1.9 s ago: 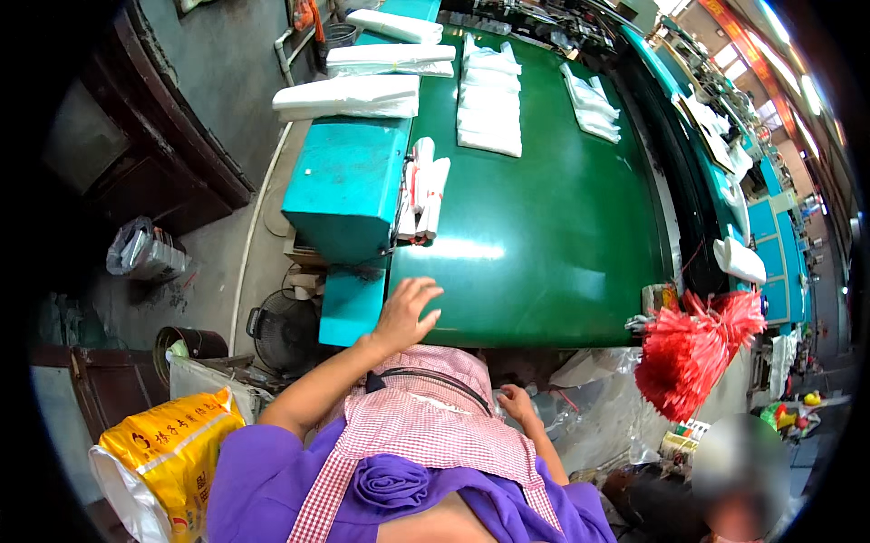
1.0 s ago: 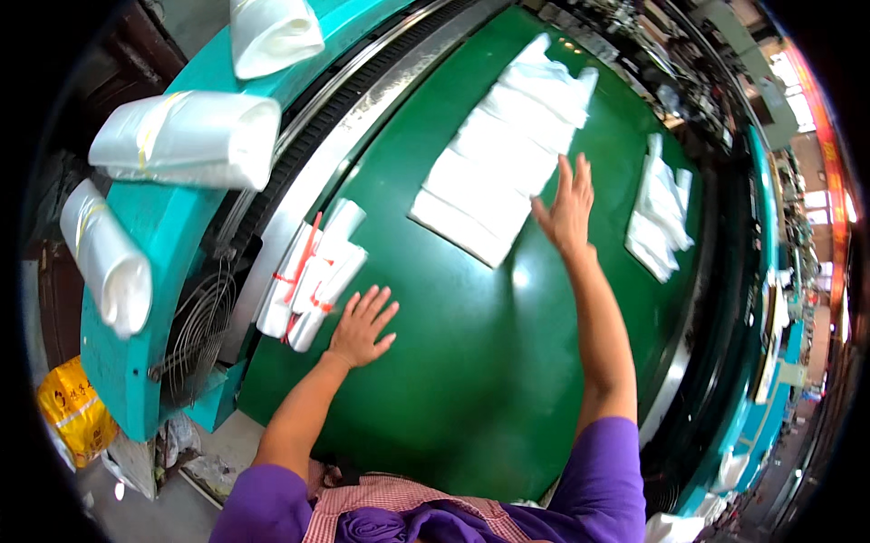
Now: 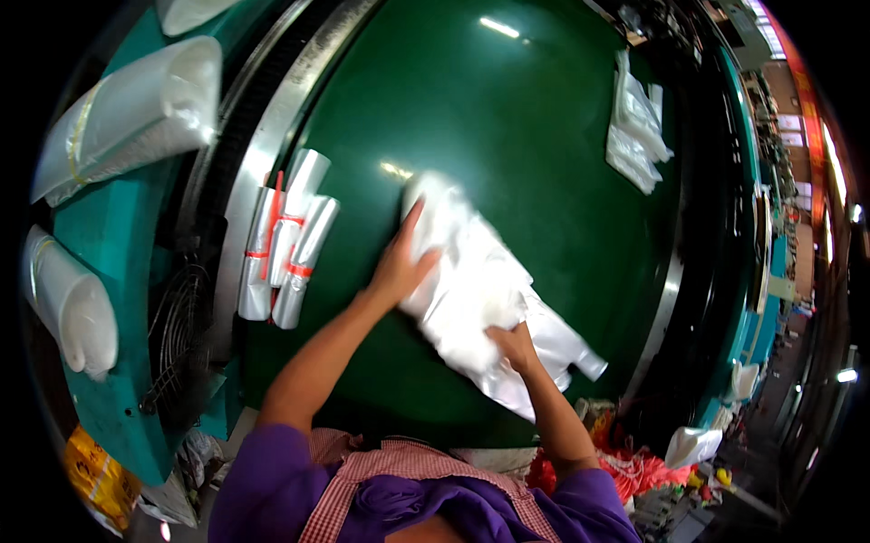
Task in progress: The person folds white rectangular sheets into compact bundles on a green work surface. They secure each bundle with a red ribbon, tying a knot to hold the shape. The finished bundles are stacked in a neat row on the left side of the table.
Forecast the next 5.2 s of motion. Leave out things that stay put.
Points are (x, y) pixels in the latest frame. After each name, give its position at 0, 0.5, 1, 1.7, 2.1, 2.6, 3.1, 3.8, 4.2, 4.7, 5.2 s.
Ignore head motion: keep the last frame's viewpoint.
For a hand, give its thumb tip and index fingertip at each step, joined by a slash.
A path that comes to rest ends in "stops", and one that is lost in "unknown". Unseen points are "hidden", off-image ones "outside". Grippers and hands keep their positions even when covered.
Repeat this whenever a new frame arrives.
white plastic bag stack: (506, 326) (501, 271) (476, 348) (450, 407) (442, 396) (452, 386) (447, 408) (435, 423) (445, 422) (420, 444) (434, 447)
white plastic bag stack: (469, 278) (542, 199) (514, 260) (504, 275) stops
white plastic bag stack: (453, 244) (559, 165) (543, 217) stops
red ribbon: hidden hidden hidden hidden hidden hidden hidden hidden hidden (516, 418) (452, 432)
left hand: (437, 254)/(417, 199) (422, 319)/(429, 293) (423, 377)/(434, 355) (393, 421)/(397, 419) (400, 420)/(418, 418) (426, 398)/(432, 389) (405, 405)/(418, 400) (400, 422)/(416, 416) (417, 405)/(427, 396) (404, 440)/(408, 419) (419, 421)/(439, 406)
right hand: (488, 325)/(497, 301) (522, 296)/(535, 276) (460, 384)/(456, 377) (469, 435)/(463, 434) (424, 409)/(425, 397) (425, 400)/(443, 376) (476, 410)/(466, 388) (434, 438)/(445, 413) (461, 405)/(464, 389) (433, 409)/(429, 401) (431, 450)/(427, 444)

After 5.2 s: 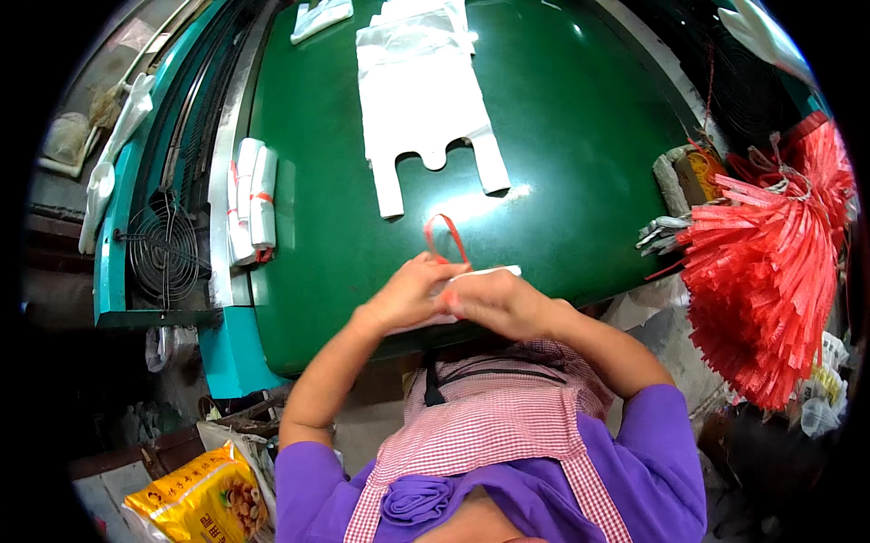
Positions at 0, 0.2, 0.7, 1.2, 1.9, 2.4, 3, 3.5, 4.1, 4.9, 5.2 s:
white plastic bag stack: (449, 299) (453, 288) (453, 291) (456, 290) (409, 335) (298, 177) stops
white plastic bag stack: (424, 102) (424, 102) (424, 102) (424, 102) (424, 102) (427, 97) (456, 226) (440, 216) (445, 215) (448, 294) (471, 268)
red ribbon: (446, 251) (448, 260) (457, 284) (445, 295) (407, 313) (306, 171) (303, 158) stops
left hand: (453, 301)/(466, 267) (445, 289)/(451, 268) (443, 288)/(438, 288) (439, 307)/(436, 303) (367, 252)/(368, 247) (311, 214)/(309, 198) (415, 351)/(420, 317) (441, 276)/(442, 263) (449, 258)/(442, 236) (415, 324)/(427, 311) (438, 273)/(454, 256)
right hand: (455, 311)/(451, 309) (468, 294)/(452, 287) (462, 266)/(445, 268) (453, 287)/(453, 285) (449, 329)/(420, 295) (376, 148)/(368, 132) (542, 328)/(512, 285) (478, 266)/(469, 257) (454, 282)/(448, 233) (487, 305)/(464, 284) (515, 286)/(488, 279)

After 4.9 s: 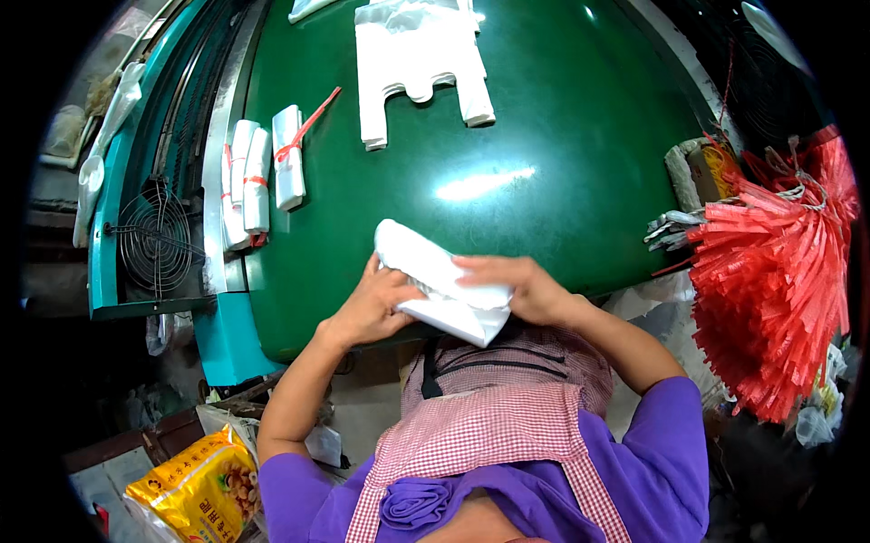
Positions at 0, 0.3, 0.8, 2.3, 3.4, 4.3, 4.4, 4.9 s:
white plastic bag stack: (288, 156) (288, 156) (288, 156) (288, 156) (291, 154) (266, 166) stops
white plastic bag stack: (443, 282) (467, 256) (458, 285) (452, 292) (354, 168) (288, 161) stops
white plastic bag stack: (419, 48) (419, 48) (419, 48) (419, 48) (419, 48) (455, 167) (453, 184) (454, 200)
white plastic bag stack: hidden hidden hidden hidden hidden (413, 79) (430, 106) (430, 106)
white plastic bag stack: hidden hidden hidden hidden hidden (404, 28) (418, 44) (418, 44)
red ribbon: (295, 143) (295, 143) (295, 143) (295, 143) (303, 146) (265, 161) stops
red ribbon: hidden hidden hidden (445, 249) (350, 178) (297, 154) stops
left hand: (410, 313)/(421, 301) (432, 262)/(449, 245) (419, 275)/(415, 265) (444, 275)/(446, 267) (306, 179)/(282, 165) (430, 307)/(423, 262) (431, 346)/(437, 306) (450, 251)/(449, 246)
right hand: (483, 295)/(458, 273) (513, 275)/(485, 268) (491, 281)/(494, 257) (464, 304)/(459, 296) (357, 187)/(355, 150) (473, 244)/(469, 240) (490, 283)/(471, 252) (525, 288)/(512, 280)

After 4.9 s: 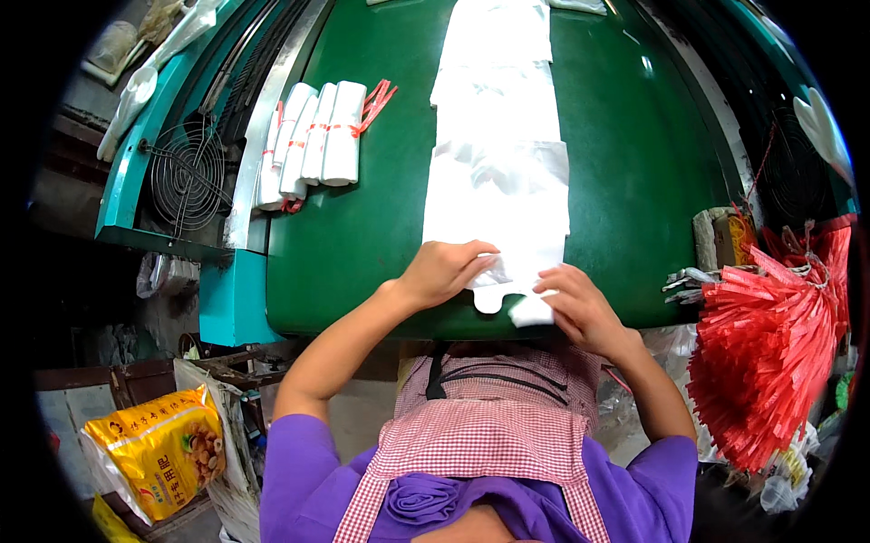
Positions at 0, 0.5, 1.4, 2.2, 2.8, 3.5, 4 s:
white plastic bag stack: (498, 214) (491, 229) (495, 296) (498, 291) (498, 311) (450, 255) (492, 289)
red ribbon: hidden hidden hidden hidden hidden (487, 280) (459, 254)
left hand: (488, 261)/(487, 257) (472, 300)/(494, 285) (441, 318)/(458, 312) (454, 304)/(461, 287) (477, 313)/(481, 291) (432, 264)/(444, 243) (457, 265)/(462, 262)
right hand: (550, 312)/(541, 302) (513, 265)/(507, 230) (528, 282)/(518, 251) (519, 319)/(525, 292) (689, 267)/(675, 252) (499, 363)/(503, 343) (473, 312)/(481, 302)

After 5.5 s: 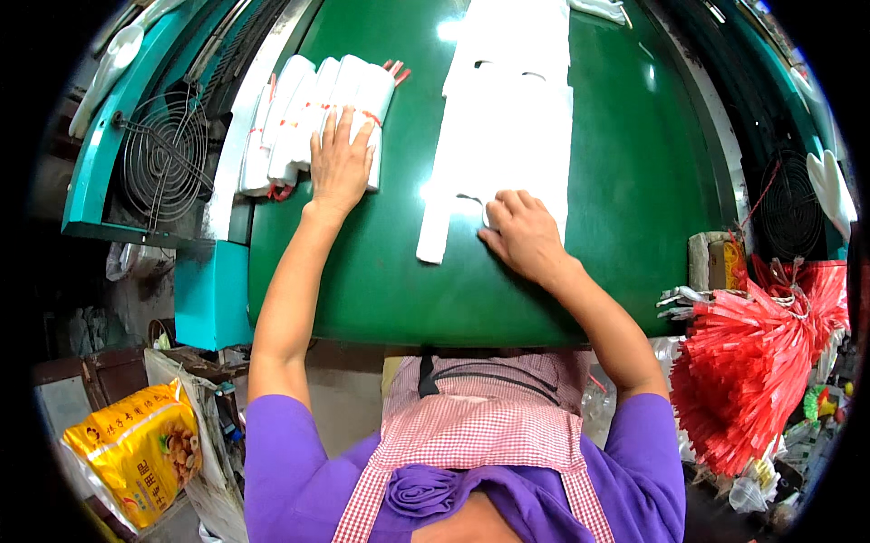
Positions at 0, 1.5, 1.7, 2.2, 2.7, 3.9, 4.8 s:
white plastic bag stack: (506, 147) (489, 219) (490, 222) (502, 285) (507, 287) (492, 319) (485, 294)
red ribbon: hidden hidden hidden hidden hidden (741, 264) (506, 245)
left hand: (370, 153)/(371, 121) (473, 256)/(474, 240) (463, 283)/(478, 255) (443, 304)/(462, 294) (469, 274)/(486, 266) (473, 326)/(476, 304) (480, 284)/(501, 256)
right hand: (485, 237)/(494, 213) (489, 287)/(497, 238) (492, 297)/(499, 248) (543, 273)/(526, 244) (531, 298)/(506, 279) (719, 246)/(708, 228) (511, 272)/(494, 276)

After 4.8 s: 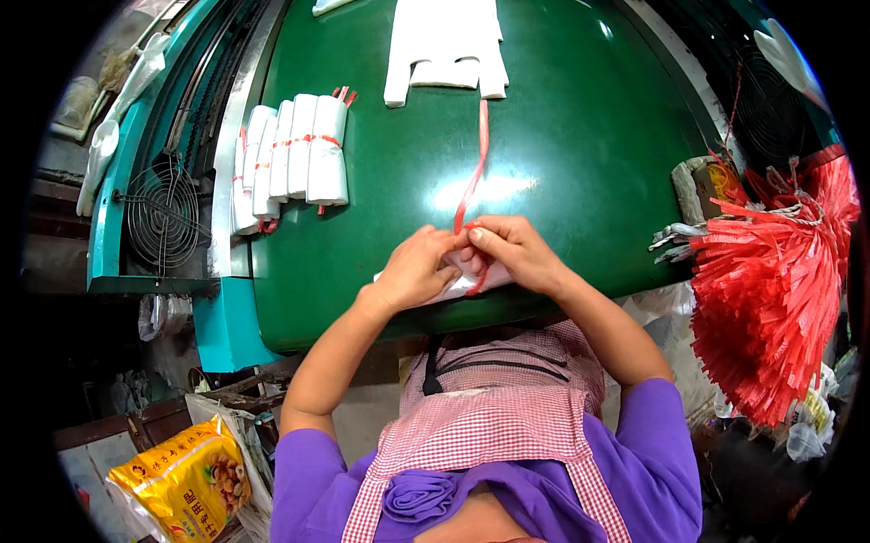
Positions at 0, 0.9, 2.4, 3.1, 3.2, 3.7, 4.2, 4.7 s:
white plastic bag stack: (455, 276) (450, 257) (340, 132) stops
white plastic bag stack: (446, 30) (446, 30) (454, 159) (441, 122) (440, 124) (466, 207) (476, 234) (481, 238)
white plastic bag stack: hidden hidden hidden hidden hidden (448, 111) (447, 133) (447, 133)
red ribbon: (462, 224) (452, 274) (352, 125) stops
white plastic offcut: (444, 75) (444, 75) (495, 278) hidden hidden hidden hidden hidden
left hand: (455, 269)/(468, 237) (447, 274)/(442, 271) (430, 251)/(435, 223) (461, 194)/(462, 187) (462, 193)/(462, 187) (410, 341)/(427, 305) (454, 286)/(462, 260) (479, 283)/(478, 268)
right hand: (471, 248)/(458, 256) (457, 261)/(452, 258) (528, 281)/(506, 266) (688, 300)/(689, 296) (678, 299)/(679, 296) (549, 315)/(529, 284) (497, 286)/(490, 268) (493, 286)/(484, 237)

